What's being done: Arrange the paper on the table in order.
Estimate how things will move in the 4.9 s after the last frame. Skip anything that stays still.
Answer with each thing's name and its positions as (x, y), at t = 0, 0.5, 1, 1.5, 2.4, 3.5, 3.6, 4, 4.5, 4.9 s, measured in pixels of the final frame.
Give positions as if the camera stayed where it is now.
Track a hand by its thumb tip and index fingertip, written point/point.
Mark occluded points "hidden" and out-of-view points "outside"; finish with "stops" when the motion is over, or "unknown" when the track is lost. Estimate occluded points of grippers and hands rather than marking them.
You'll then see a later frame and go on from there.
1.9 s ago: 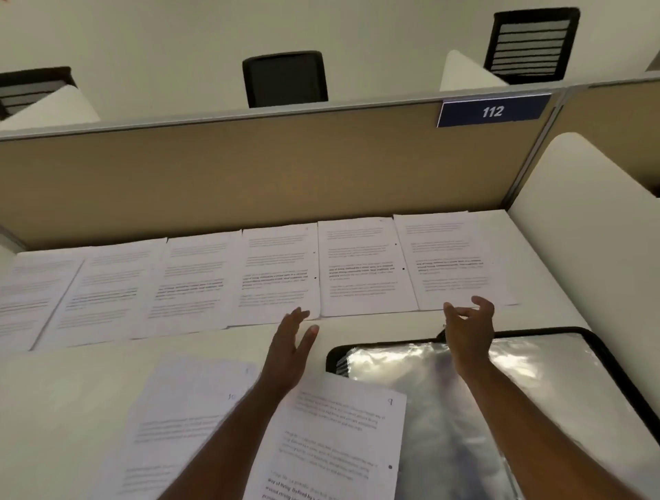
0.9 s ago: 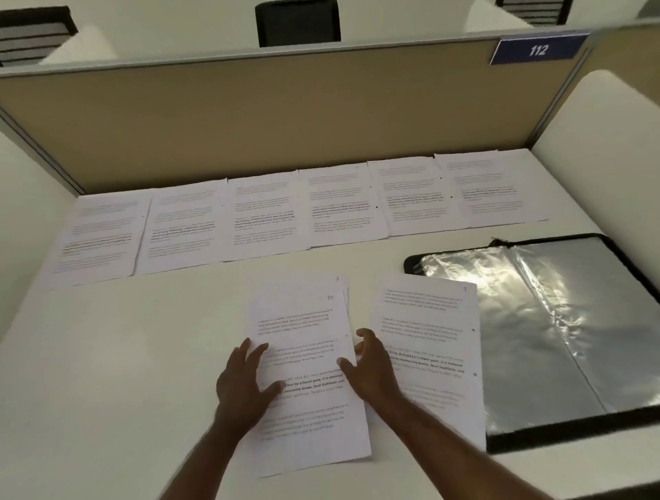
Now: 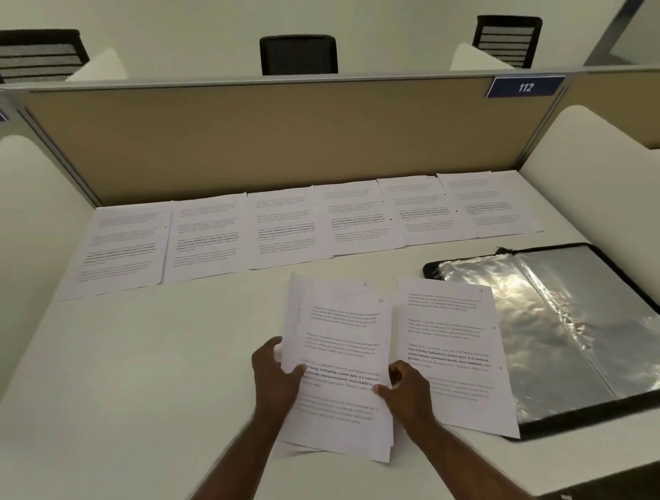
printed sheet numbered 10: (343, 371) (356, 370) (388, 356) (405, 346) (321, 344) (304, 345) (314, 344) (363, 333) (395, 323) (391, 321)
printed sheet numbered 7: (297, 356) (299, 369) (311, 365) (305, 354) (120, 373) (91, 367) stops
printed sheet numbered 8: hidden hidden hidden hidden hidden (267, 330) (267, 330) (267, 330) (334, 343) (329, 341)
left hand: (303, 367)/(281, 341) (288, 366)/(282, 357) (295, 368)/(278, 357) (260, 351)/(263, 352) (30, 390)/(40, 395) (97, 362)/(73, 349) (159, 363)/(141, 349) (295, 368)/(273, 346) (335, 366)/(286, 327) (298, 353)/(289, 349)
right hand: (372, 387)/(384, 381) (394, 376)/(402, 374) (428, 359)/(435, 359) (446, 348)/(452, 348) (353, 342)/(359, 337) (338, 348)/(344, 342) (351, 347)/(357, 342) (404, 339)/(406, 332) (435, 329)/(437, 324) (430, 327)/(432, 321)

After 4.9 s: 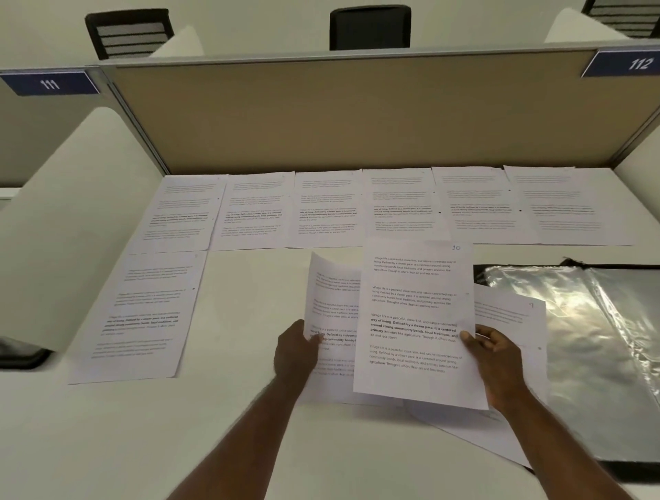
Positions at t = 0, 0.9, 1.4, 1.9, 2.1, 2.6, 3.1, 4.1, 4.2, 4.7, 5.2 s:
printed sheet numbered 10: (419, 321) (385, 329) (387, 328) (419, 320) (452, 324) (532, 327) (547, 328) (424, 308) (424, 312) (425, 317) (429, 311)
printed sheet numbered 8: (342, 330) (230, 310) (244, 312) (239, 309) stops
printed sheet numbered 9: (507, 369) (507, 369) (507, 369) (507, 369) (507, 369) (507, 369) (480, 371) (333, 310) (332, 309) (331, 313) (336, 301)
left hand: (319, 335)/(311, 330) (205, 314)/(193, 309) (218, 322)/(191, 304) (258, 319)/(240, 293) (323, 329)/(304, 299) (442, 347)/(406, 316) (468, 362)/(426, 321) (311, 304)/(301, 302) (310, 303)/(299, 301) (312, 313)/(288, 297) (303, 311)/(268, 285)
right hand: (460, 334)/(465, 328) (404, 338)/(412, 330) (403, 338)/(411, 331) (436, 337)/(450, 336) (488, 345)/(494, 339) (601, 354)/(610, 349) (628, 354)/(631, 349) (476, 310)/(483, 307) (470, 309)/(477, 307) (473, 311)/(482, 312) (421, 301)/(428, 291)

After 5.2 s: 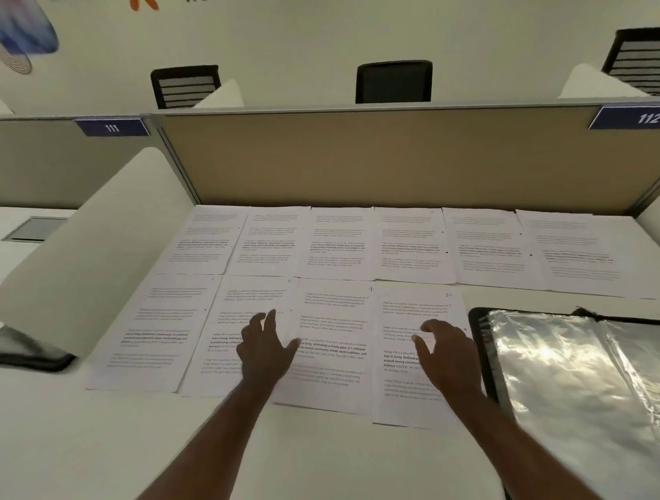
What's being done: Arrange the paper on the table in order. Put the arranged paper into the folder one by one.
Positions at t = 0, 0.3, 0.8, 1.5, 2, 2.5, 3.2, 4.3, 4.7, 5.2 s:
printed sheet numbered 1: (204, 239) (204, 239) (204, 239) (204, 239) (202, 239) (202, 225) (309, 288) (425, 372) (423, 364) (453, 396)
clear plastic folder sleeves: (583, 407) (583, 407) (583, 407) (583, 407) (583, 407) (583, 407) (583, 407) (583, 407) (580, 408) (606, 414)
left hand: (299, 340)/(269, 311) (257, 309)/(233, 284) (183, 261)/(173, 247) (188, 258)/(174, 244) (189, 255)/(176, 240) (177, 233)/(174, 234) (271, 297)/(273, 294) (384, 371)/(384, 366) (388, 367)/(388, 360) (416, 405)/(415, 396)
right hand: (415, 338)/(422, 330) (322, 322)/(326, 306) (212, 270)/(219, 255) (213, 252)/(223, 239) (220, 248)/(230, 235) (236, 237)/(240, 226) (353, 336)/(365, 331) (517, 489)/(554, 456) (534, 486)/(559, 459) (601, 464)/(589, 447)

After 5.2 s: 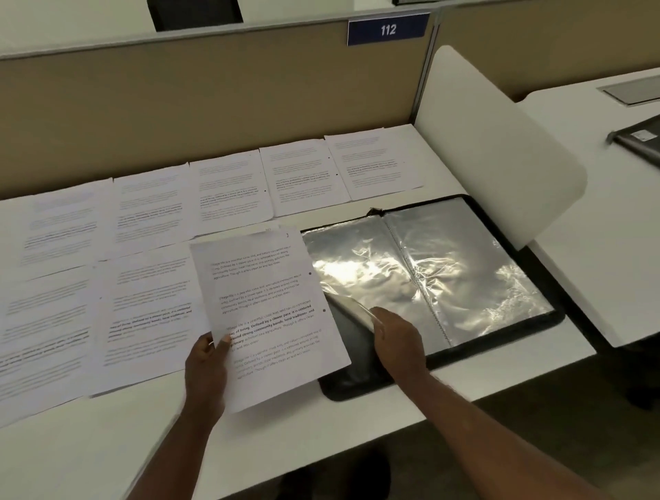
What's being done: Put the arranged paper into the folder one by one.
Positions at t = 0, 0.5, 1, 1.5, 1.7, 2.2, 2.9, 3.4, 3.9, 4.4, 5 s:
printed sheet numbered 1: (268, 315) (298, 309) (312, 309) (371, 285) (408, 286) (520, 307) (570, 339) (575, 337) (577, 330) (584, 323) (583, 316)
clear plastic folder sleeves: (376, 283) (433, 275) (470, 271) (577, 267) (577, 267) (577, 267) (577, 267) (599, 266) (601, 270) (600, 268) (606, 268)
left hand: (228, 337)/(230, 329) (262, 330)/(261, 321) (277, 327)/(277, 318) (339, 306)/(335, 297) (377, 305)/(375, 299) (438, 327)/(431, 308) (483, 328)/(476, 306) (483, 337)/(478, 335) (468, 329)/(473, 318) (476, 308)/(472, 305) (465, 346)/(471, 346)
right hand: (377, 321)/(371, 312) (481, 285)/(481, 280) (543, 303)/(538, 295) (451, 309)/(436, 305) (440, 328)/(452, 311) (539, 360)/(556, 344) (588, 398)/(603, 385) (588, 396)/(610, 383) (595, 387)/(613, 373) (595, 381)/(622, 368) (591, 374)/(622, 360)

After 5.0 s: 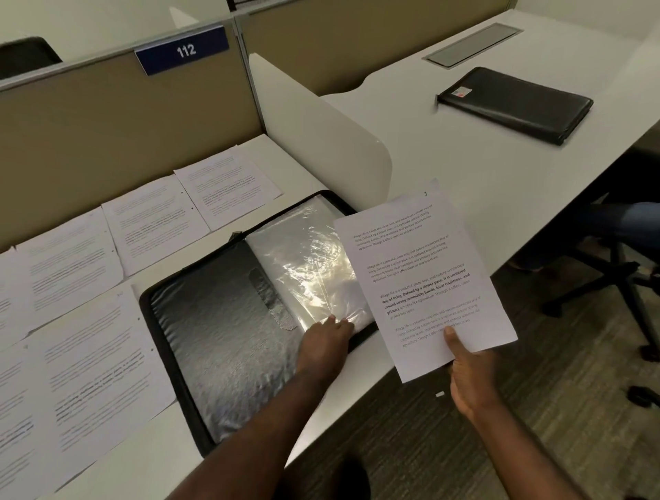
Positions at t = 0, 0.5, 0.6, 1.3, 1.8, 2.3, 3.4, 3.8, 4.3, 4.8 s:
printed sheet numbered 1: (423, 280) (425, 276) (427, 276) (468, 302) (490, 351) (430, 369) (392, 377) (405, 378) (400, 374) (409, 369)
clear plastic folder sleeves: (311, 266) (308, 272) (310, 273) (332, 272) (328, 259) (315, 259) (273, 269) (311, 256) (370, 233) (397, 232)
left hand: (343, 344)/(347, 342) (334, 305)/(334, 305) (329, 301)/(333, 300) (344, 293)/(369, 276) (367, 281)/(390, 266) (366, 279)/(391, 266) (369, 293)/(384, 269) (368, 301)/(365, 281) (374, 291)/(377, 290) (375, 272)/(377, 274)
right hand: (441, 333)/(461, 310) (442, 330)/(463, 307) (443, 330)/(463, 307) (481, 365)/(508, 340) (500, 420)/(528, 408) (443, 439)/(452, 442) (401, 437)/(424, 412) (541, 420)/(458, 387) (412, 290)/(409, 300) (385, 289)/(390, 294)

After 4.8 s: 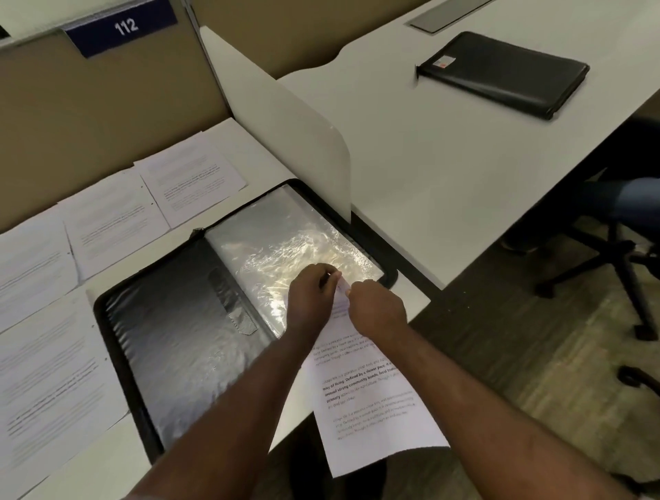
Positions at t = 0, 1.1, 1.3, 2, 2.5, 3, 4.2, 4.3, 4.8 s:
printed sheet numbered 1: (369, 376) (361, 371) (358, 371) (343, 360) (342, 357) (349, 355) (328, 328) (323, 322) (285, 268)
left hand: (334, 273)/(337, 274) (347, 290)/(349, 288) (344, 292)/(347, 290) (341, 287)/(343, 285) (348, 287)/(350, 283) (356, 288)/(351, 261) (353, 275)/(358, 275) stops
right hand: (346, 290)/(353, 295) (354, 294)/(378, 248) (354, 304)/(384, 260) (398, 392)/(396, 395) (402, 389)/(398, 394) (413, 387)/(408, 385) (375, 365)/(375, 367) (366, 357)/(368, 360) (330, 306)/(335, 307)

